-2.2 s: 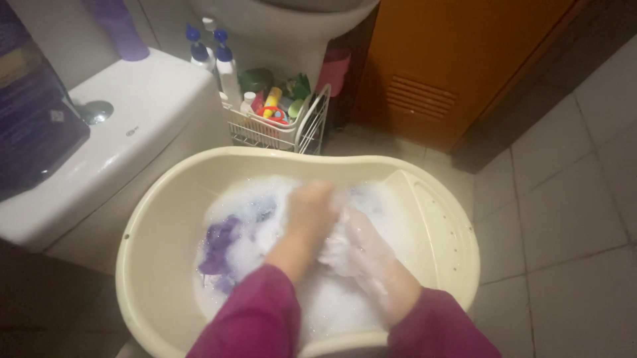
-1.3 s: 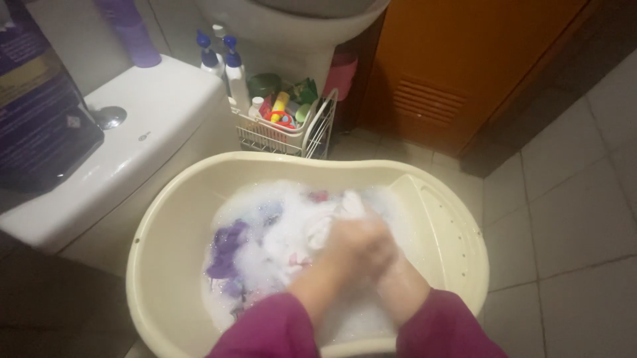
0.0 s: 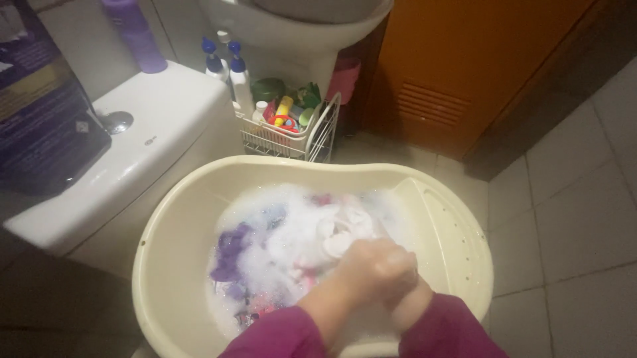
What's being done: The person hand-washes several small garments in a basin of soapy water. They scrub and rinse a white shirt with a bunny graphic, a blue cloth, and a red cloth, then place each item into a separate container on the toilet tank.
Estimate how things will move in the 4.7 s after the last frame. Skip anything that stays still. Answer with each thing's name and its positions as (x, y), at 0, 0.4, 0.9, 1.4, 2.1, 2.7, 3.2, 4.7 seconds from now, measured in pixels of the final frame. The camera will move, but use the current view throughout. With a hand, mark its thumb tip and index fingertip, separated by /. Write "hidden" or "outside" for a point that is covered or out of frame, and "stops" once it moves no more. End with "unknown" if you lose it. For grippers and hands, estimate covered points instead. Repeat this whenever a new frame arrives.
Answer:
white bunny-print shirt: (333, 237) (340, 248) (303, 212) (333, 239) (341, 250) (341, 242) (321, 213) (343, 243)
left hand: (392, 266)/(391, 263) (358, 212)/(342, 193) (275, 164)/(276, 157) (371, 215)/(364, 216) (348, 205)/(340, 207) (355, 209)/(343, 182) (285, 191)/(276, 161) (355, 208)/(353, 210)
right hand: (351, 210)/(339, 195) (359, 196)/(340, 198) (355, 226)/(336, 221) (358, 200)/(333, 202) (350, 196)/(329, 201) (355, 199)/(340, 193) (382, 185)/(358, 190) (346, 207)/(332, 210)

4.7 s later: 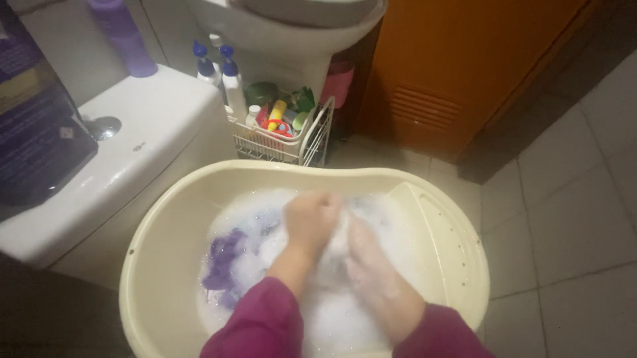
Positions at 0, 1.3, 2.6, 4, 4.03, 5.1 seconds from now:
white bunny-print shirt: (333, 249) (313, 228) (332, 261) (322, 266) (324, 270) (314, 256)
left hand: (345, 213)/(343, 215) (302, 178)/(304, 174) (343, 216)/(333, 222) (334, 230)/(334, 230) (333, 231)/(333, 231) (327, 210)/(322, 215)
right hand: (335, 212)/(321, 215) (328, 203)/(312, 196) (331, 217)/(313, 217) (311, 217)/(292, 220) stops

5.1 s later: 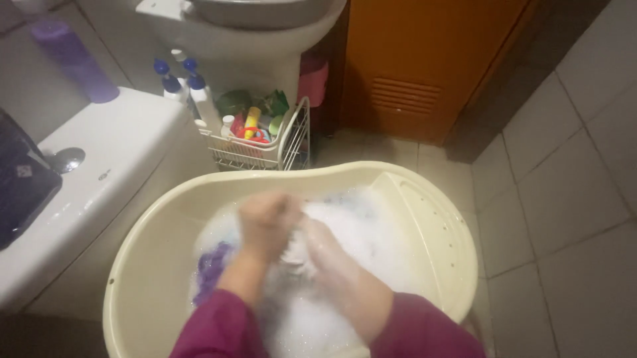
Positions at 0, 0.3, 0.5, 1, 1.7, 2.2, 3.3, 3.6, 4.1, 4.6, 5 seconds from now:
white bunny-print shirt: (296, 254) (288, 229) (310, 256) (285, 232) (281, 236) (299, 245) (301, 263) (299, 253) (287, 223) (304, 217) (309, 258)
left hand: (304, 206)/(299, 211) (326, 225)/(323, 229) (322, 210)/(312, 222) (330, 215)/(319, 221) (271, 204)/(270, 199) (285, 199)/(280, 177) (316, 208)/(308, 212) (295, 197)/(285, 203) (250, 165)/(244, 190) (277, 185)/(277, 187) (313, 208)/(311, 216)
right hand: (292, 211)/(274, 216) (310, 192)/(293, 197) (305, 198)/(288, 204) (299, 197)/(282, 204) (289, 245)/(288, 197) (292, 202)/(280, 206) (301, 199)/(285, 205) (301, 194)/(281, 203) (312, 184)/(295, 179) (359, 164)/(321, 178) (321, 200)/(300, 207)

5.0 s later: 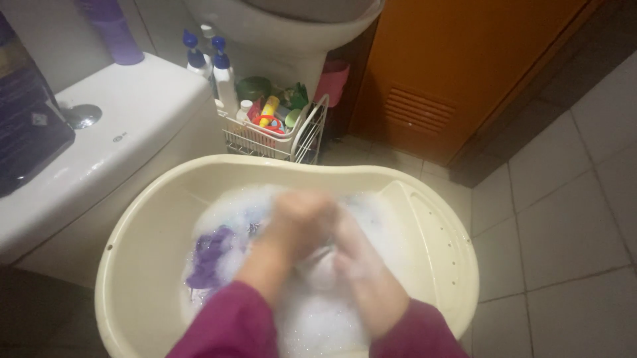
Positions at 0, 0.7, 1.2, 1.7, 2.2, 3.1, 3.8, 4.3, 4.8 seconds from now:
white bunny-print shirt: (317, 259) (318, 266) (320, 262) (314, 241) (284, 214) (319, 243) (319, 256) (315, 239) (307, 221)
left hand: (329, 209)/(326, 217) (334, 229)/(333, 227) (326, 213)/(322, 215) (330, 209)/(321, 178) (257, 150)/(270, 159) (331, 215)/(327, 219) (330, 214)/(325, 218) (307, 189)/(298, 179) (284, 167)/(276, 174)
right hand: (334, 202)/(311, 207) (325, 199)/(305, 201) (330, 201)/(313, 200) (324, 199)/(316, 193) (349, 184)/(345, 181) (333, 208)/(314, 207) (321, 204)/(305, 205) (319, 204)/(307, 200) (345, 196)/(331, 197)

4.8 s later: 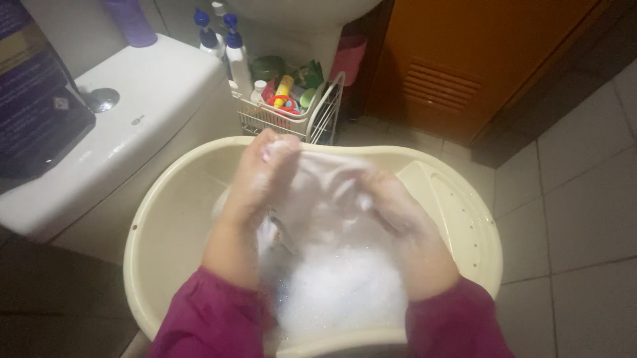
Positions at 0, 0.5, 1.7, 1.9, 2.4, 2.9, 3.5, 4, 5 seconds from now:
white bunny-print shirt: (320, 201) (341, 243) (322, 214) (334, 210) (337, 199) (343, 210) (427, 137) (339, 243) (339, 233)
left hand: (297, 146)/(289, 153) (359, 207)/(349, 205) (315, 167)/(309, 165) (331, 171)/(336, 171) (325, 174)/(326, 177) (290, 184)/(279, 182) unknown
right hand: (359, 176)/(345, 176) (350, 221)/(337, 181) (357, 231)/(344, 191) (368, 176)/(351, 180) (386, 159)/(382, 169) (445, 163)/(411, 145) (593, 92)/outside (388, 191)/(383, 170) (407, 172)/(394, 170)

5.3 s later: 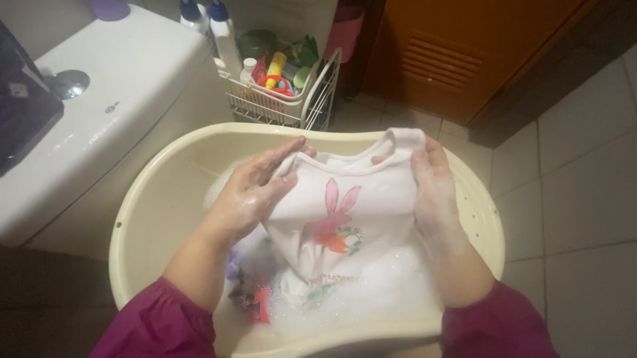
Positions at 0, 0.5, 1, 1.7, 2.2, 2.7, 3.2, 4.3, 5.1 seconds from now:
white bunny-print shirt: (338, 219) (338, 227) (340, 225) (324, 221) (330, 240) (320, 220) (332, 242) (334, 225) (340, 248)
left hand: (295, 180)/(302, 144) (305, 214)/(307, 187) (315, 214)/(305, 205) (368, 208)/(366, 204) (349, 186)/(346, 194) (378, 222)/(373, 224) (353, 194)/(353, 198) (306, 141)/(306, 158) (361, 194)/(359, 193)
right hand: (415, 151)/(406, 137) (375, 179)/(393, 136) (376, 176)/(399, 135) (341, 182)/(323, 188) (334, 191)/(317, 195) (334, 194)/(319, 195) (330, 201)/(318, 200) (377, 160)/(365, 160) (362, 215)/(339, 223)

